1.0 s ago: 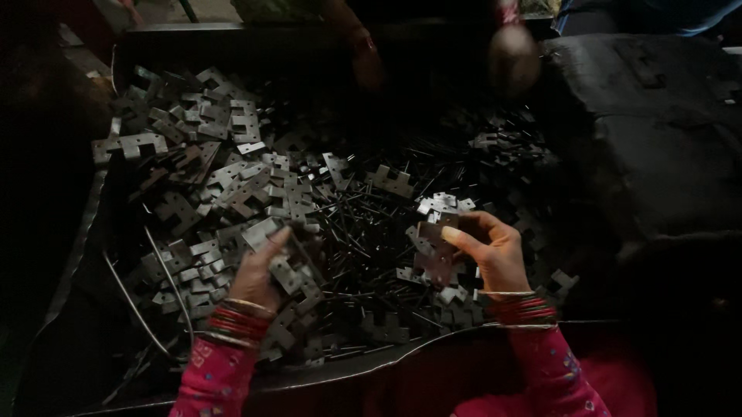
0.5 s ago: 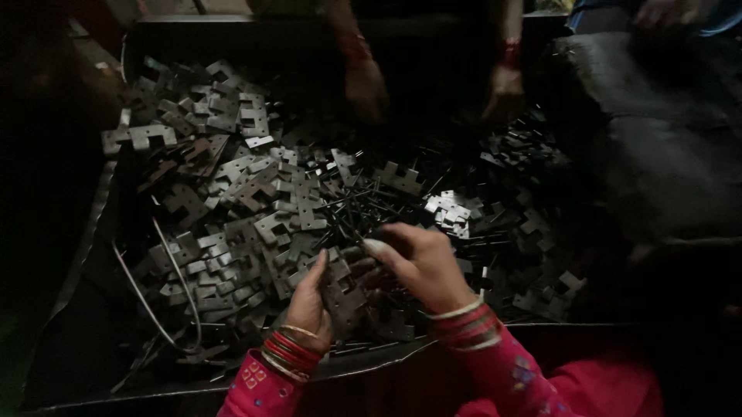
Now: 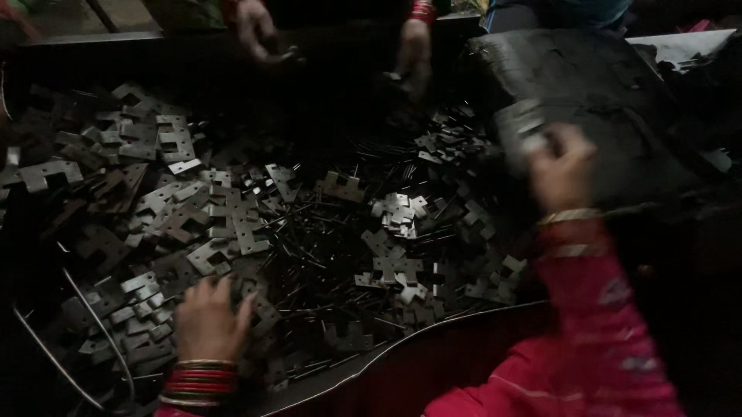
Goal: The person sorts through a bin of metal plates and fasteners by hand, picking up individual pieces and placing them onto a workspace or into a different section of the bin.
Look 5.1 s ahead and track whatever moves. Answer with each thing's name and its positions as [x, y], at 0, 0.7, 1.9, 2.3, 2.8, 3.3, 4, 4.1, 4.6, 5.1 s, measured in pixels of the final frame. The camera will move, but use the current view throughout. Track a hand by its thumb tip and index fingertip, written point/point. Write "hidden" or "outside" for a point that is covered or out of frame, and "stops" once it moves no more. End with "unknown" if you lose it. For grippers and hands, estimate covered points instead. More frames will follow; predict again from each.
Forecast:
notched metal hinge plate: [517, 137] [562, 124] [562, 124] [562, 124] [562, 124] hidden hidden hidden hidden hidden
notched metal hinge plate: [530, 132] [567, 125] [567, 125] [567, 125] [567, 125] hidden hidden hidden hidden hidden
notched metal hinge plate: hidden hidden hidden [226, 276] [176, 289] [300, 281] [487, 123] [544, 95] [566, 108] hidden
notched metal hinge plate: hidden hidden hidden hidden [379, 243] [312, 279] [499, 120] [558, 89] [578, 109] hidden
notched metal hinge plate: hidden hidden hidden hidden hidden hidden [175, 283] [175, 283] [195, 307] [259, 280]
left hand: [260, 296]/[229, 282] [214, 282]/[207, 280] [281, 297]/[272, 277] [262, 292]/[255, 282] [162, 319]/[170, 296] [304, 289]/[300, 276] [237, 331]/[192, 316] [234, 334]/[193, 321] [163, 293]/[174, 277] [279, 290]/[263, 287]
right hand: [535, 144]/[547, 132] [382, 267]/[387, 246] [404, 216]/[393, 223] [336, 279]/[322, 267] [387, 223]/[377, 222] [335, 261]/[334, 254] [513, 138]/[520, 126] [565, 97]/[571, 92] [461, 180]/[479, 165] [399, 283]/[395, 265]

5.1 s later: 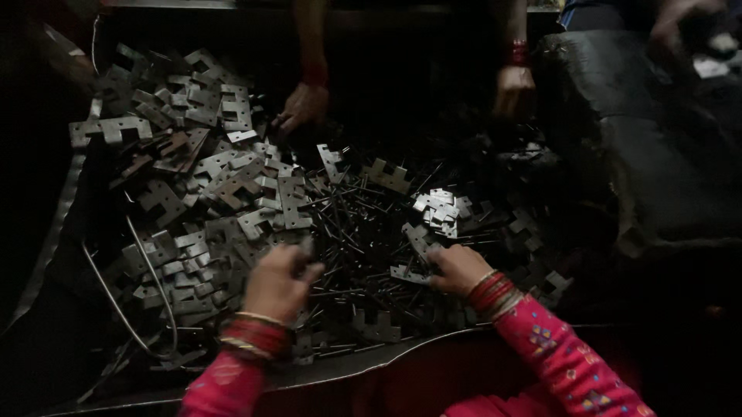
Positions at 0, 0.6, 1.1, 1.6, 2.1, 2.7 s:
notched metal hinge plate: [299, 255] [213, 245] [293, 278] [337, 272] [371, 251] [648, 132]
notched metal hinge plate: hidden [464, 250] [304, 275] [348, 268] [385, 248] [663, 131]
left hand: [318, 268]/[302, 262] [225, 239]/[235, 242] [270, 245]/[310, 248] [296, 249]/[310, 261] [291, 321]/[266, 301] [213, 282]/[204, 282]
right hand: [433, 281]/[431, 263] [472, 259]/[478, 240] [306, 309]/[317, 276] [357, 281]/[350, 267] [391, 260]/[386, 249] [655, 133]/[709, 119]

